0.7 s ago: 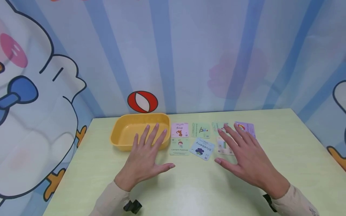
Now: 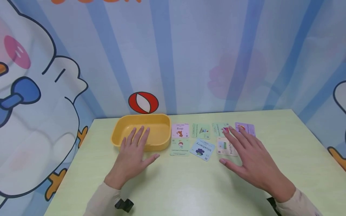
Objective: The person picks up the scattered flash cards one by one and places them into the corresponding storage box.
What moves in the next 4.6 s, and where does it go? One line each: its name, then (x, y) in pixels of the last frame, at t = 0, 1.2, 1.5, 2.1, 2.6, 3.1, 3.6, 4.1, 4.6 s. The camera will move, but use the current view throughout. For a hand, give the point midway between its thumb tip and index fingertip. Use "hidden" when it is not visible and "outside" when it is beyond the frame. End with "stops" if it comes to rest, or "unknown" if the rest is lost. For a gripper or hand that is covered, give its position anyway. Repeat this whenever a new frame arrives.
left hand: (155, 139) (121, 135) (118, 134) (116, 138) (118, 139) stops
right hand: (218, 143) (226, 142) (227, 142) (230, 140) (237, 140) (242, 141) (246, 143) stops

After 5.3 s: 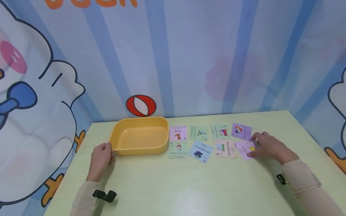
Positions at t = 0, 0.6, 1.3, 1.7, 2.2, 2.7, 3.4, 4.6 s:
right hand: (243, 145) (244, 146) (247, 144) (247, 143) (247, 143) (248, 142) (249, 141) (249, 139)

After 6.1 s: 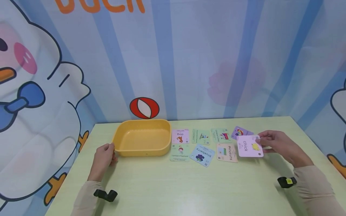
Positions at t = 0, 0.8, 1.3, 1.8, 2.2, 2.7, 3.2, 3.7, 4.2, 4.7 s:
pink chick flash card: (250, 146) (242, 142) (237, 139) (232, 138) (228, 137) (222, 136) (214, 136) (206, 136) (201, 136) (197, 135)
right hand: (249, 137) (242, 133) (237, 131) (233, 129) (230, 128) (224, 128) (217, 127) (209, 127) (205, 127) (201, 126)

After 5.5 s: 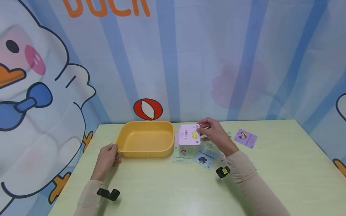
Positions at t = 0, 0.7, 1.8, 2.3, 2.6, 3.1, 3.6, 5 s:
pink chick flash card: (189, 135) (181, 134) (172, 135) (168, 135) (166, 135) (163, 135) (160, 136) (157, 138)
right hand: (195, 125) (188, 125) (179, 126) (175, 126) (173, 126) (170, 127) (168, 127) (165, 129)

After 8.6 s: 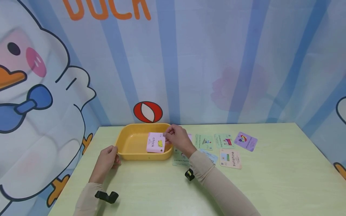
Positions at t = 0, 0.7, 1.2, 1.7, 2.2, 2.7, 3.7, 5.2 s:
right hand: (165, 132) (165, 133) (165, 133) (165, 133) (165, 134) (164, 135) (180, 137) (224, 135)

